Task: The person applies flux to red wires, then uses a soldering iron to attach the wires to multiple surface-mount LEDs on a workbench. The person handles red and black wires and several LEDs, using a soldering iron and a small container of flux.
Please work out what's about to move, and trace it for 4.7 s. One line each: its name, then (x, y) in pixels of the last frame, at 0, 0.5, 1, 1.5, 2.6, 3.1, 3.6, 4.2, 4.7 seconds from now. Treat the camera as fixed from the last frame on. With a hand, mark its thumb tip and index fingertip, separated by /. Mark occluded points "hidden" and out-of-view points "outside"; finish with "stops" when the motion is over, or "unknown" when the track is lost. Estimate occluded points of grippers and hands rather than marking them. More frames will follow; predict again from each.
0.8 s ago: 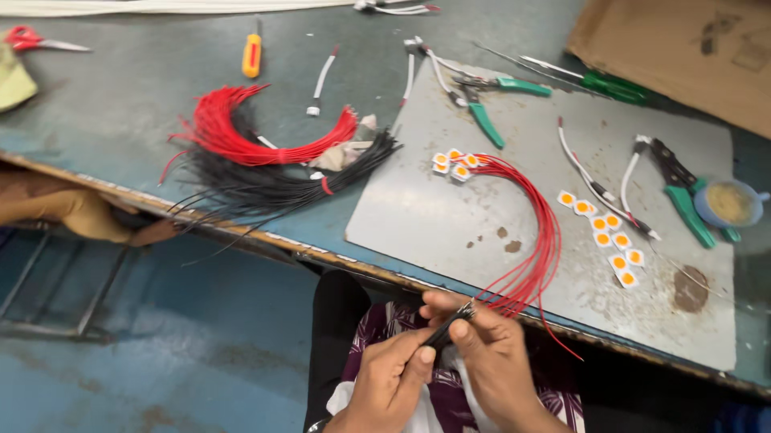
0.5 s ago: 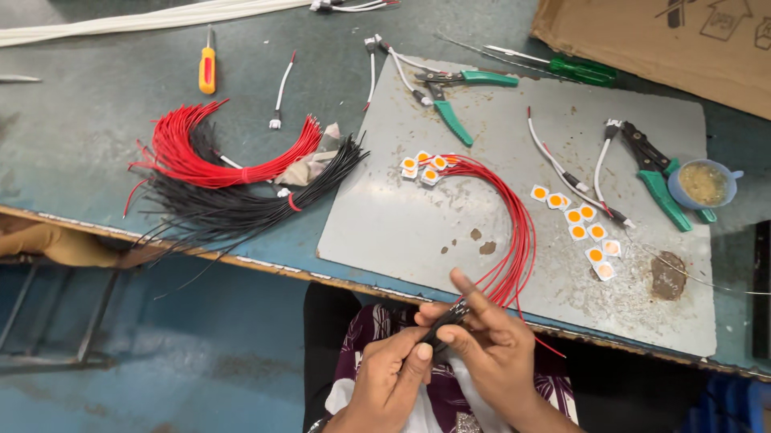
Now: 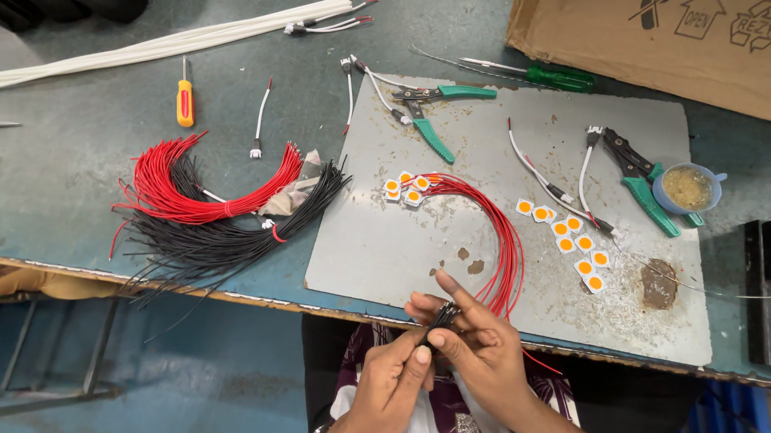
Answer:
small bunch of black wires: (440, 322) (430, 324) (429, 321) (431, 322) (439, 332) (435, 338) (434, 327) (437, 330) (443, 333)
left hand: (423, 349)/(441, 334) (420, 344)/(442, 337) (420, 339)/(439, 309) (421, 341)/(445, 329) (435, 348)/(452, 345) (434, 348)/(451, 352) (430, 345)/(447, 334) (433, 346)/(448, 359) (437, 346)/(453, 355)
right hand: (435, 334)/(442, 274) (431, 337)/(432, 282) (439, 330)/(425, 324) (443, 326)/(452, 275) (445, 331)/(439, 299) (443, 333)/(435, 307) (441, 336)/(428, 321) (446, 338)/(444, 300) (449, 340)/(444, 308)

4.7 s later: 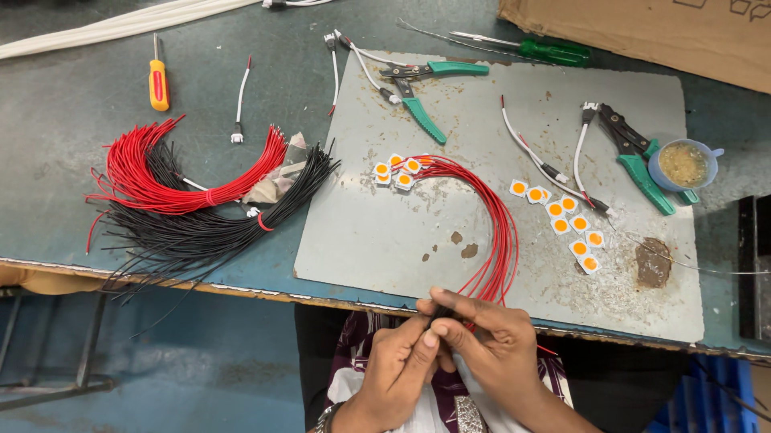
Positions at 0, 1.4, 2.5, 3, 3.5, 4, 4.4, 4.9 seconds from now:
small bunch of black wires: (437, 318) (432, 316) (438, 313) (438, 314) (413, 324) (433, 330) (418, 339) (430, 363)
blue flux cup: (683, 165) (683, 165) (683, 165) (683, 165) (683, 165) (723, 166) (580, 286) (617, 328)
left hand: (432, 332)/(448, 339) (428, 327)/(447, 324) (431, 331)/(447, 322) (429, 334)/(444, 334) (396, 334)/(414, 332) (420, 338)/(429, 342) (401, 344)/(401, 367) (413, 362)/(407, 389)
right hand: (443, 324)/(438, 293) (449, 310)/(463, 278) (440, 322)/(420, 305) (439, 325)/(421, 314) (653, 197)/outside (682, 192)/(714, 164) (565, 315)/(684, 257) (586, 329)/(736, 288)

